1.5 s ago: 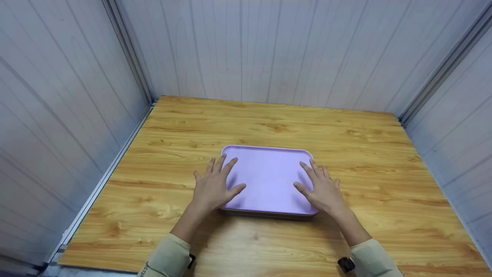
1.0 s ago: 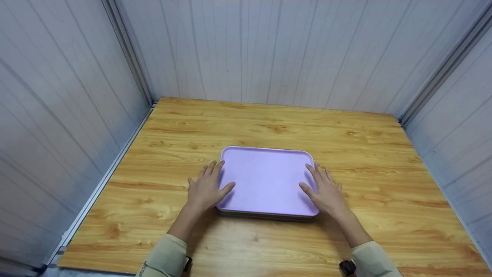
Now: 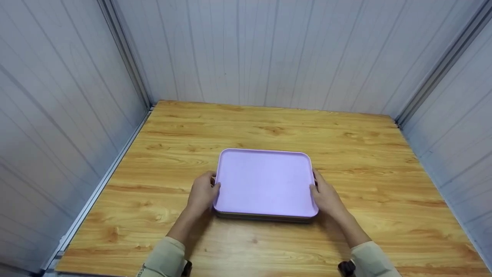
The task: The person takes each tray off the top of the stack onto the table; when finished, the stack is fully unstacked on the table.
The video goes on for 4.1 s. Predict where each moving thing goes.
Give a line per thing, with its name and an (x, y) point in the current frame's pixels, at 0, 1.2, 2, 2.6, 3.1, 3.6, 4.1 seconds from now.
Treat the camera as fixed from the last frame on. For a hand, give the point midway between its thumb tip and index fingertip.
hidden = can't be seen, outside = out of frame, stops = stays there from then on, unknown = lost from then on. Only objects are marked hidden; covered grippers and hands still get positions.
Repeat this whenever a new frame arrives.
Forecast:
lavender plastic tray: (265, 182) (259, 181) (249, 180) (241, 180) (229, 178) (215, 176) (203, 175)
left hand: (216, 179) (209, 176) (199, 180) (190, 179) (177, 176) (162, 176) (151, 178)

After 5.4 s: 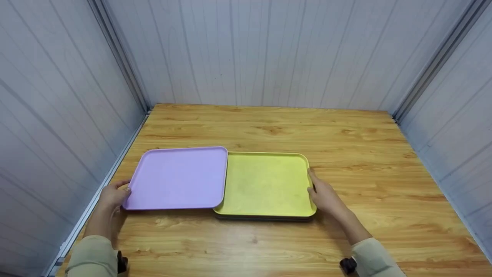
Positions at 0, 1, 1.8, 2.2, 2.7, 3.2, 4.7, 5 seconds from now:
lavender plastic tray: (179, 178) (173, 177) (168, 181) stops
left hand: (127, 185) (119, 182) (115, 182) (124, 175) (152, 160) (181, 160) (215, 169) (216, 172)

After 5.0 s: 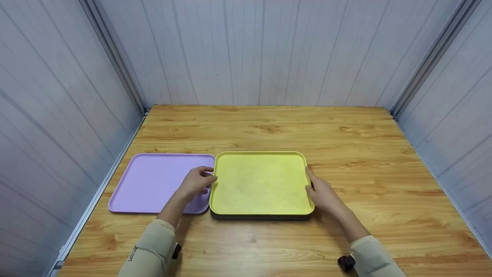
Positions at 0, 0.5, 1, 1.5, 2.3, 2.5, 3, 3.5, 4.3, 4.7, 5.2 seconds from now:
yellow plastic tray: (261, 182) (262, 183) (260, 182) (254, 181) (254, 181) (254, 181) (253, 179) (252, 171) (252, 166) (252, 166) (253, 160)
left hand: (213, 172) (213, 177) (211, 174) (206, 172) (206, 178) (205, 180) (204, 177) (203, 172) (205, 174) (203, 174) (205, 168)

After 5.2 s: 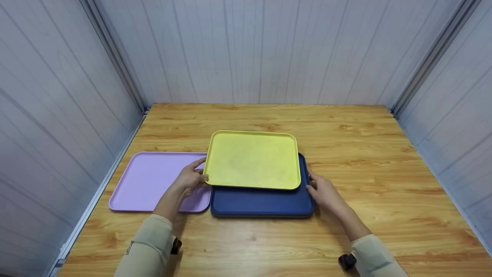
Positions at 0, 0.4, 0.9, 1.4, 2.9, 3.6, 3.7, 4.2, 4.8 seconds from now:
yellow plastic tray: (253, 158) (252, 155) (252, 149) (252, 145) (251, 139) (252, 136) stops
left hand: (204, 166) (205, 164) (205, 159) (206, 155) (208, 147) (211, 147) stops

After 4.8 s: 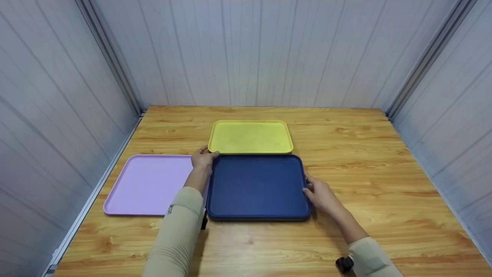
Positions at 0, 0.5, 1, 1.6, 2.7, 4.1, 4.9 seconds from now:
navy blue plastic tray: (258, 185) (258, 185) (258, 185) (258, 185) (259, 186) (269, 189) (282, 182)
left hand: (211, 147) (211, 148) (206, 148) (210, 158) (211, 169) stops
right hand: (302, 178) (301, 178) (302, 178) (301, 178) (302, 184) (312, 180) (324, 175)

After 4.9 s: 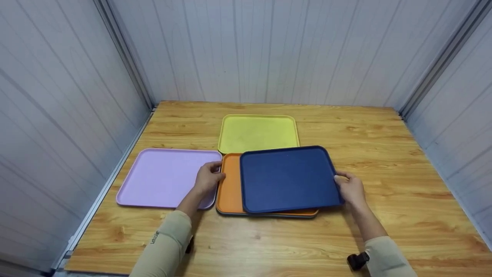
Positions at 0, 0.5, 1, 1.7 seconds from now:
navy blue plastic tray: (290, 179) (290, 180) (291, 179) (301, 166)
right hand: (332, 173) (337, 180) (338, 184) (346, 178)

